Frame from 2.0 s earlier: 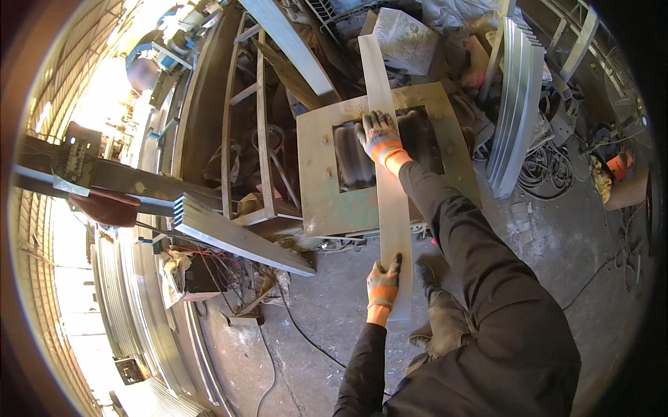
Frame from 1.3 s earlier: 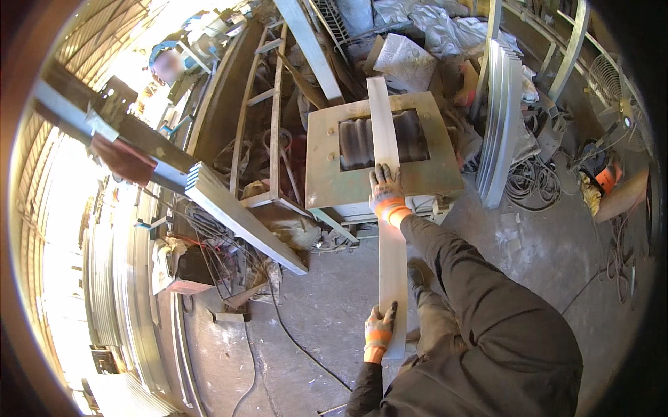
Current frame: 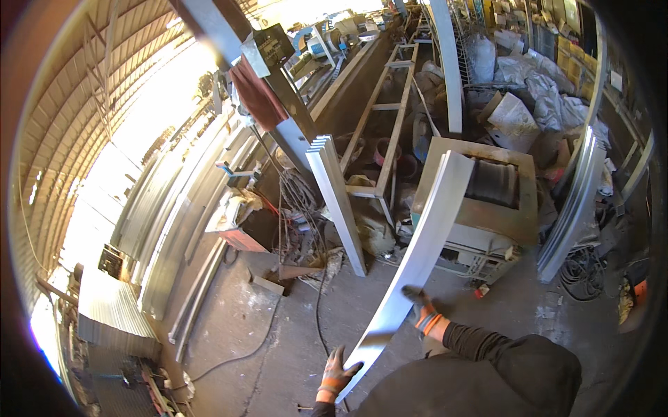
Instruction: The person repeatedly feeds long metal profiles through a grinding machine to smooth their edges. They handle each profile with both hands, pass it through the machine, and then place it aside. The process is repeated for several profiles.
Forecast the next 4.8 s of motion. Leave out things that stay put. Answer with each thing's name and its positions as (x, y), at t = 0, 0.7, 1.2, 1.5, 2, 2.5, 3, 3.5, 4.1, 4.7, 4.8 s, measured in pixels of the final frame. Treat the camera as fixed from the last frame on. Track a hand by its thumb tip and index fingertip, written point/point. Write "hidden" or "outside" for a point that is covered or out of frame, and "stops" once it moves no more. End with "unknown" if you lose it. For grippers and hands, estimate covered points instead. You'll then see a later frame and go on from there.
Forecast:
pair of long silver rectangular metal profiles: (410, 273) (306, 217) (315, 205) (329, 198) (331, 203) (335, 212) stops
pair of long silver rectangular metal profiles: (580, 214) (580, 214) (580, 214) (580, 214) (580, 214) (580, 214) (580, 214) (585, 198) (595, 222) (580, 253) (585, 247)
left hand: (362, 364)/(341, 347) (328, 228)/(300, 215) (329, 208)/(308, 201) (337, 201)/(317, 196) (351, 225)/(336, 224) (429, 301)/(429, 297) (573, 246)/(573, 237) (603, 157)/(599, 142) (615, 210)/(616, 195) (643, 259)/(650, 203) (627, 269)/(622, 214)
right hand: (404, 293)/(404, 287) (374, 267)/(376, 252) (487, 326)/(498, 327) (441, 347)/(451, 347) (440, 336)/(449, 334) (470, 345)/(475, 349) (494, 377)/(495, 376) (519, 376)/(524, 375) (555, 349)/(553, 355) (586, 288)/(590, 270) (590, 286)/(594, 273)

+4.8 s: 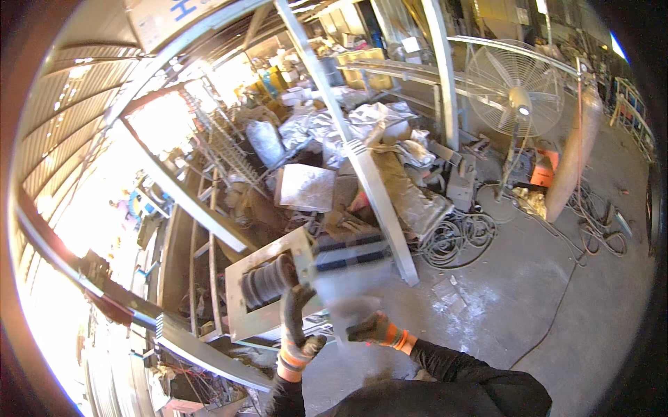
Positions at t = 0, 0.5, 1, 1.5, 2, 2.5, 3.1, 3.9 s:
pair of long silver rectangular metal profiles: (353, 292) (326, 347) (296, 359) (281, 332) (280, 292) (284, 309) (297, 383) (285, 365)
left hand: (323, 339)/(283, 294) outside outside outside (265, 345)/(271, 354) (274, 376)/(279, 380) outside outside
right hand: (356, 337)/(350, 325) (303, 347)/(299, 337) (266, 337)/(273, 334) (251, 304)/(260, 293) (249, 257)/(255, 243) (252, 279)/(253, 265) (260, 365)/(260, 349) (259, 354)/(261, 340)

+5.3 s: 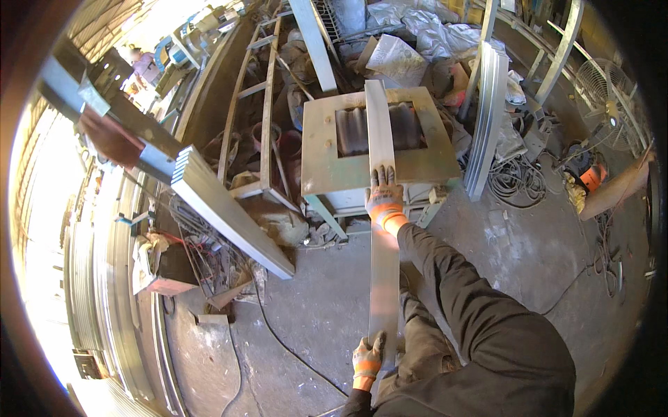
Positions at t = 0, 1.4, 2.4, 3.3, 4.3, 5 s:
pair of long silver rectangular metal profiles: (385, 227) (377, 145) (384, 254) (386, 208) (375, 163) (377, 291)
left hand: (384, 336)/(375, 340) (389, 240)/(372, 237) (392, 376)/(375, 375) (383, 340)/(360, 342) (393, 272)/(368, 265) (375, 406)/(353, 404)
right hand: (369, 190)/(376, 169) (367, 106)/(369, 93) (375, 224)/(379, 202) (362, 180)/(379, 154) (361, 136)/(369, 115) (365, 283)/(379, 254)

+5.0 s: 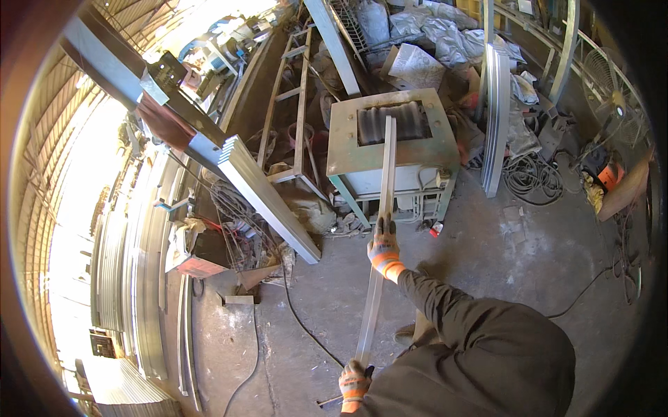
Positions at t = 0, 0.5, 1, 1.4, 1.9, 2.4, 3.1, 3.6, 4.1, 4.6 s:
pair of long silver rectangular metal profiles: (381, 248) (373, 290) (360, 300) (363, 302) (361, 298) (378, 269) (396, 141) (395, 128) (395, 190) (384, 247)
left hand: (374, 367)/(354, 363) (357, 404)/(341, 393) (329, 396)/(332, 388) (344, 414)/(349, 407) (355, 405)/(351, 398) (362, 378)/(354, 383) (395, 199)/(396, 215) (394, 182)/(397, 195) (387, 281)/(387, 292) (374, 347)/(363, 357)
right hand: (371, 240)/(383, 215) (363, 283)/(380, 268) (377, 283)/(371, 283) (373, 279)/(362, 283) (362, 275)/(366, 265) (379, 244)/(389, 228) (381, 113)/(382, 103) (382, 103)/(384, 94) (381, 166)/(384, 152) (371, 237)/(392, 213)

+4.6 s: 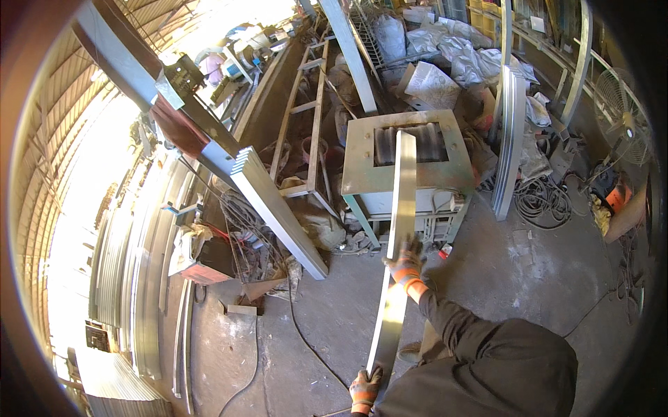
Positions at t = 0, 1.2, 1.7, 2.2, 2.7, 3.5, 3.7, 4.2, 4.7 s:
pair of long silver rectangular metal profiles: (397, 271) (411, 144) (411, 181) (394, 266) (356, 251) (368, 299) (381, 257) (402, 183) (409, 151)
left hand: (380, 369)/(368, 378) (413, 195)/(410, 204) (407, 257)/(404, 267) (380, 353)/(376, 357) (352, 362)/(346, 366) (298, 386)/(268, 378) (343, 367)/(321, 369) (397, 254)/(388, 269) (405, 205)/(399, 220)
right hand: (384, 260)/(406, 237) (399, 117)/(405, 109) (399, 157)/(404, 145) (381, 237)/(392, 219) (351, 264)/(355, 256) (394, 288)/(368, 269) (392, 238)/(368, 216) (391, 147)/(396, 134) (399, 121)/(402, 113)

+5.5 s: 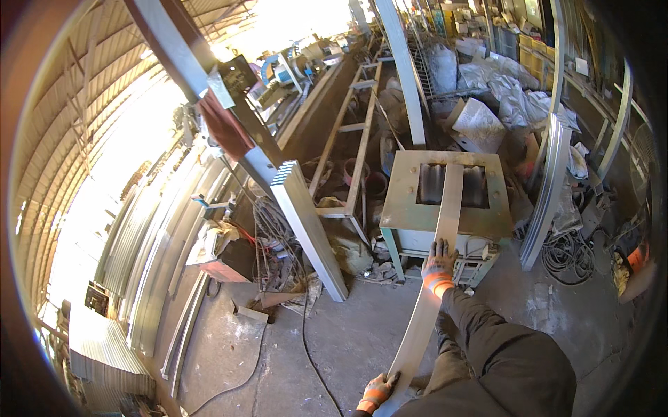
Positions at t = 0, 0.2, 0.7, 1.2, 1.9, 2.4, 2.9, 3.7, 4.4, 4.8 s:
pair of long silver rectangular metal profiles: (433, 290) (424, 310) (432, 304) (441, 240) (454, 206) (432, 284) (420, 309) (452, 187) (436, 246) (411, 298)
left hand: (398, 373)/(388, 379) (384, 395)/(376, 396) (373, 405)/(362, 397) (414, 329)/(404, 332) (437, 273)/(438, 267) (401, 366)/(394, 371) (384, 401)/(364, 394) (446, 257)/(435, 244) (411, 347)/(402, 327) (371, 403)/(361, 385)
right hand: (427, 259)/(436, 242) (416, 282)/(427, 262) (433, 279)/(442, 266) (431, 209)/(441, 193) (447, 171)/(451, 162) (427, 251)/(436, 235) (415, 289)/(444, 273) (448, 162)/(454, 149) (433, 227)/(442, 207) (404, 286)/(418, 265)

